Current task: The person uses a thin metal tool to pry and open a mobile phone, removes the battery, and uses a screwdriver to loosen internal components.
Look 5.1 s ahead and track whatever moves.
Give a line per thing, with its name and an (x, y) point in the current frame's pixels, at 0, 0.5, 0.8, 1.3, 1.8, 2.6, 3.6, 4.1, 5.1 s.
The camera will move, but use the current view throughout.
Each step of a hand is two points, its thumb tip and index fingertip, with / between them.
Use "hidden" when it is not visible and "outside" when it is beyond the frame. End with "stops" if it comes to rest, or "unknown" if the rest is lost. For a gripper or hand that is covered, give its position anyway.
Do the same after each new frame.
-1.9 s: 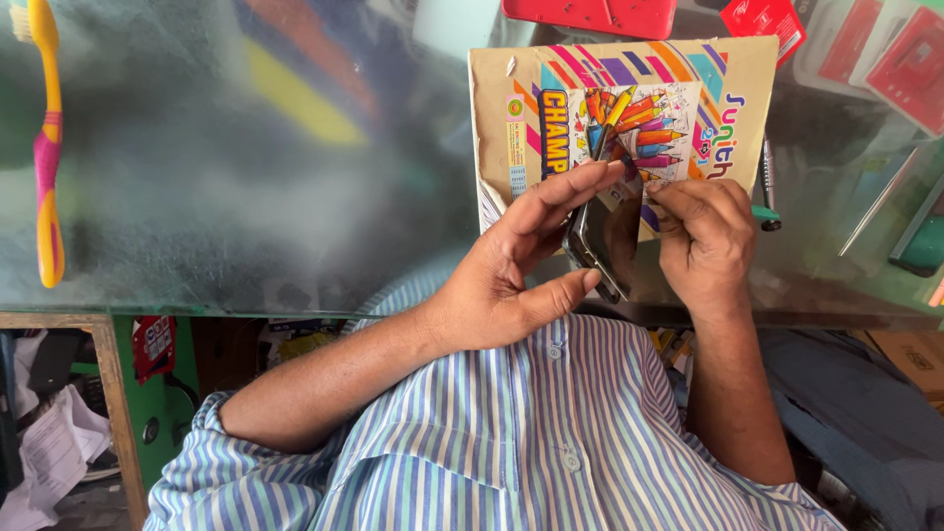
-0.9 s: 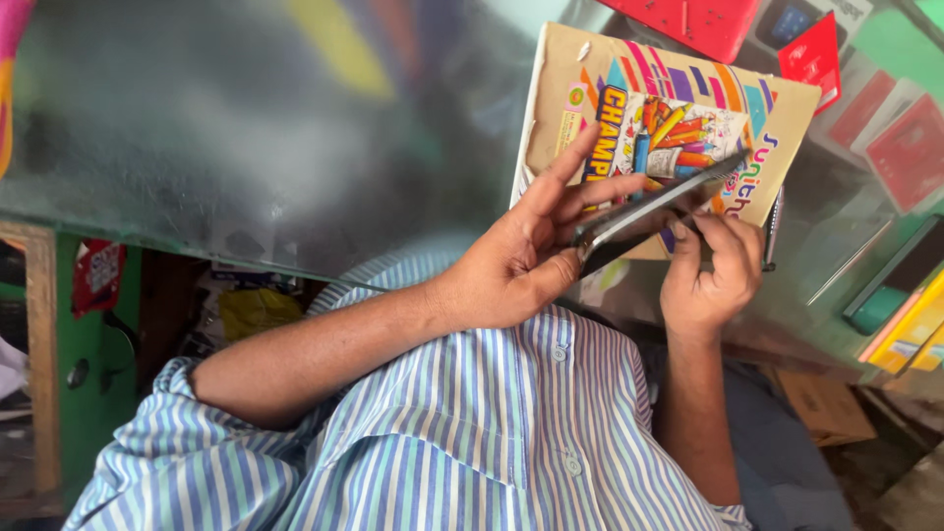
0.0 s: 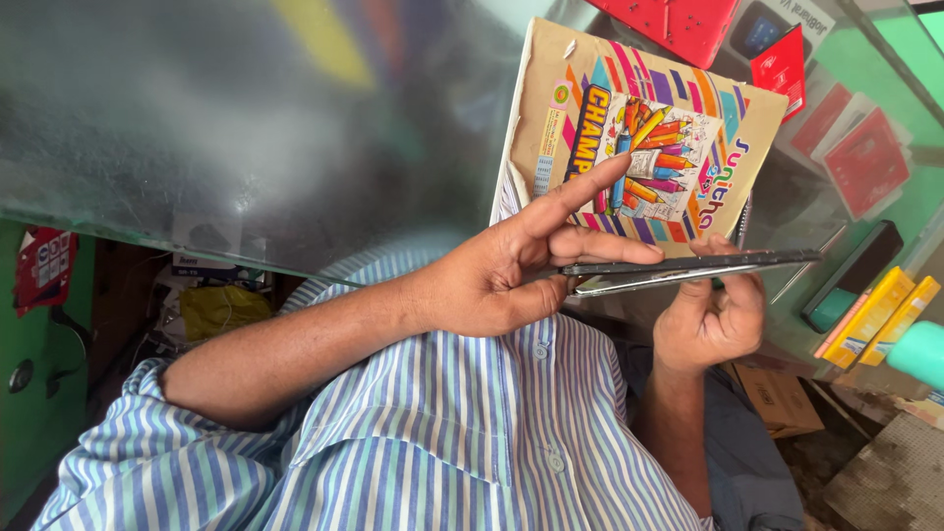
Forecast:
black mobile phone: (687, 270) (705, 277) (699, 282) (682, 263) (690, 205) (703, 191) (708, 202) (691, 186) (684, 175)
thin metal pry tool with green handle: hidden hidden hidden (754, 320) (721, 306) hidden hidden hidden hidden
left hand: (544, 296)/(602, 165) (557, 291)/(614, 183) (578, 288)/(641, 216) (575, 254)/(667, 189) (674, 134)/(676, 87) (718, 204)/(751, 69) (725, 195)/(772, 82) (702, 157)/(730, 80) (695, 146)/(723, 65)
right hand: (696, 262)/(724, 254) (719, 285)/(754, 277) (699, 270)/(706, 256) (712, 285)/(756, 274) (696, 255)/(723, 259) (681, 252)/(701, 228) (698, 233)/(696, 218) (734, 242)/(719, 211) (690, 200)/(691, 186)

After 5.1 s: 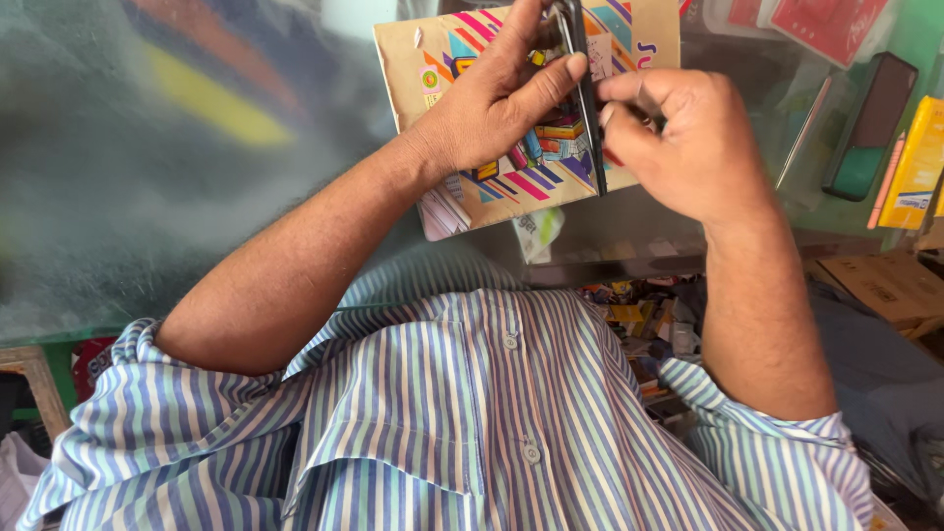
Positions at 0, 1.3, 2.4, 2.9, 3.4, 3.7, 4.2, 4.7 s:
black mobile phone: (586, 96) (582, 102) (583, 102) (600, 106) (605, 110) (615, 101) (626, 99) (620, 108)
thin metal pry tool with green handle: hidden hidden hidden (695, 104) (711, 126) (718, 147) hidden hidden
left hand: (576, 65)/outside (577, 74)/(574, 12) (580, 86)/(581, 9) (604, 130)/outside (607, 154)/(600, 12) (605, 169)/(618, 8) (592, 164)/(620, 11) (596, 176)/(628, 29)
right hand: (603, 116)/(600, 103) (598, 121)/(601, 103) (602, 113)/(605, 105) (622, 80)/(637, 89) (634, 109)/(625, 84) (646, 121)/(645, 84) (640, 158)/(652, 125) (632, 168)/(644, 132)

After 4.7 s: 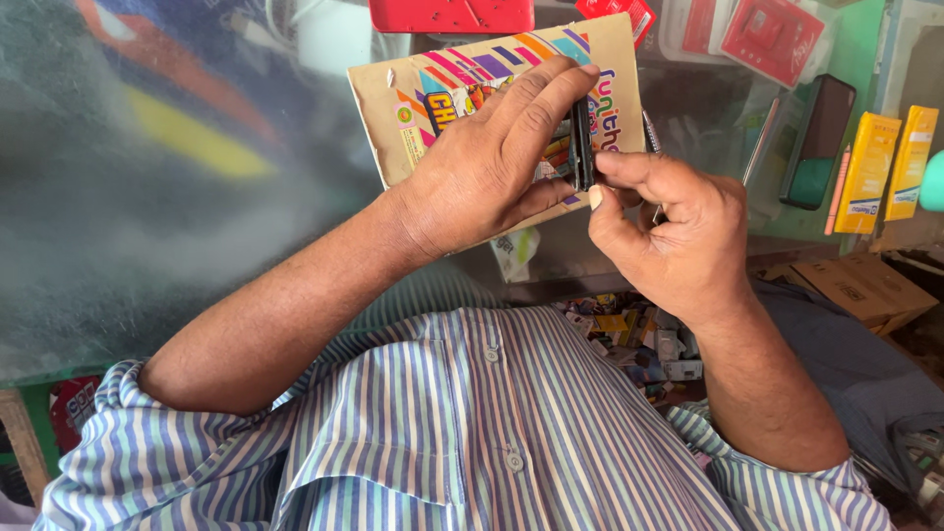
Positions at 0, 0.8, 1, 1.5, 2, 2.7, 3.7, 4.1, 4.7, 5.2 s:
black mobile phone: (581, 140) (583, 142) (577, 148) (580, 160) (575, 127) (553, 119) (564, 138) (554, 135) (546, 128) (543, 130)
thin metal pry tool with green handle: hidden hidden hidden hidden hidden (713, 209) hidden hidden (704, 198) (691, 207)
left hand: (565, 203)/(581, 69) (568, 201)/(584, 76) (562, 200)/(585, 82) (560, 215)/(598, 101) (552, 196)/(599, 94) (508, 114)/(507, 82) (496, 131)/(506, 102) stops
right hand: (598, 196)/(606, 161) (596, 196)/(608, 160) (590, 204)/(598, 159) (601, 189)/(608, 164) (569, 195)/(618, 110) (575, 164)/(612, 139) (629, 153)/(620, 138) (618, 154)/(614, 135) (582, 158)/(583, 151) (575, 152)/(578, 155)

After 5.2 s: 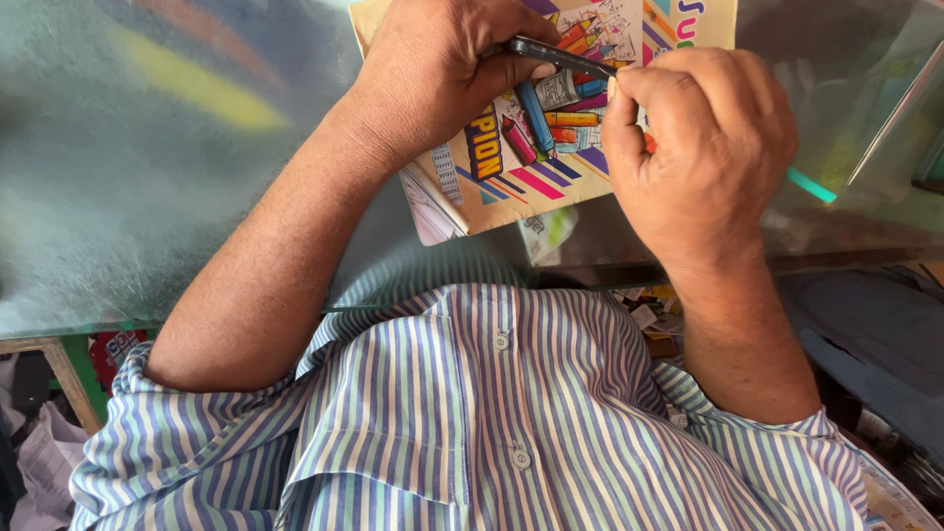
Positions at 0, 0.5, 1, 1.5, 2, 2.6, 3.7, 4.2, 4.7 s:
black mobile phone: (597, 68) (591, 65) (600, 89) (612, 84) (642, 38) (645, 42) (621, 34) (614, 27) (627, 26)
thin metal pry tool with green handle: (785, 171) (799, 158) (824, 141) (824, 174) (674, 105) (713, 125) stops
left hand: (538, 71)/(545, 31) (534, 74)/(545, 42) (538, 78)/(547, 52) (540, 79)/(550, 41) (553, 74)/(561, 25) (590, 127)/(614, 42) (586, 145)/outside (576, 141)/outside (559, 160)/outside
right hand: (635, 97)/(638, 100) (619, 91)/(636, 105) (623, 95)/(637, 108) (663, 102)/(669, 103) (598, 131)/(618, 96) (629, 67)/outside (606, 106)/outside (610, 84)/outside (648, 31)/outside

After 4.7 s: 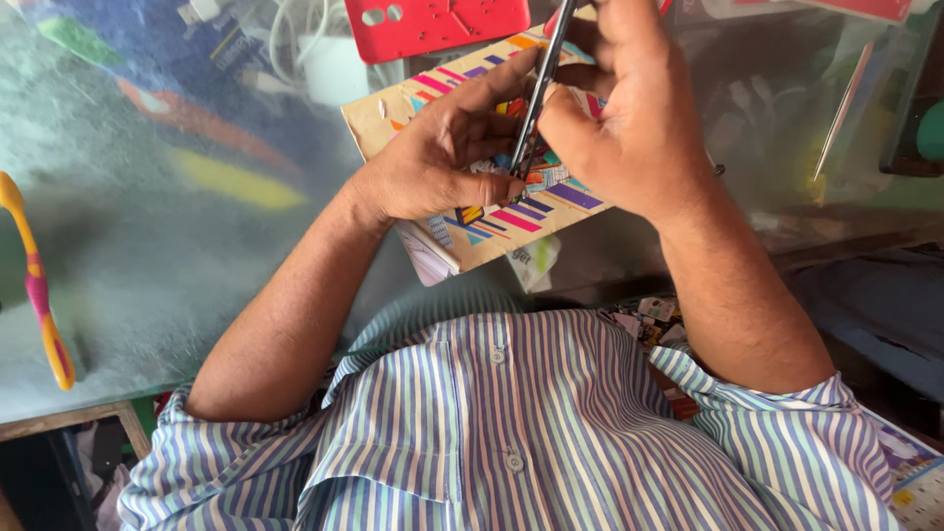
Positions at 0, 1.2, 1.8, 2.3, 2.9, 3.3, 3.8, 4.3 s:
black mobile phone: (543, 81) (556, 90) (557, 85) (556, 86) (557, 82) (514, 80) (514, 88) (507, 96)
left hand: (516, 194)/(538, 53) (526, 204)/(539, 64) (528, 199)/(538, 52) (531, 207)/(536, 58) (539, 205)/(533, 57) (489, 157)/(519, 58) (492, 139)/(512, 53) (493, 136)/(470, 31)
right hand: (555, 83)/(559, 1) (592, 74)/outside (603, 67)/(591, 12) (593, 74)/(592, 4) (582, 55)/(560, 29) (588, 109)/(604, 22) (531, 187)/(541, 155) (536, 186)/(544, 152)

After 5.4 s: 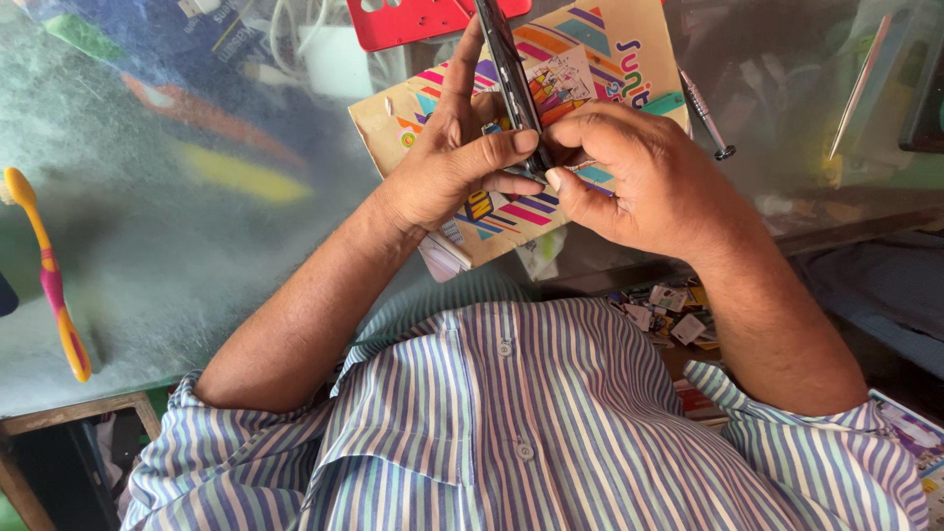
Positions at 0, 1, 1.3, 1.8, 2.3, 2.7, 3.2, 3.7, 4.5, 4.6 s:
black mobile phone: (510, 81) (511, 70) (550, 67) (559, 73) (566, 77) (574, 77) (569, 80) (569, 84) (562, 89) (561, 92)
left hand: (526, 139)/(473, 21) (529, 153)/(489, 27) (538, 157)/(496, 17) (545, 158)/(566, 108) (549, 156)/(569, 114) (552, 157)/(568, 120) (568, 165)/(564, 124) (567, 159)/(560, 127) (564, 173)/(559, 136) (563, 175)/(557, 142)
right hand: (552, 180)/(558, 139) (568, 153)/(595, 79) (578, 149)/(621, 84) (585, 143)/(631, 71) (592, 136)/(626, 84) (591, 141)/(634, 93) (586, 143)/(627, 104) (585, 149)/(626, 111) (599, 157)/(626, 108) (597, 158)/(626, 108)

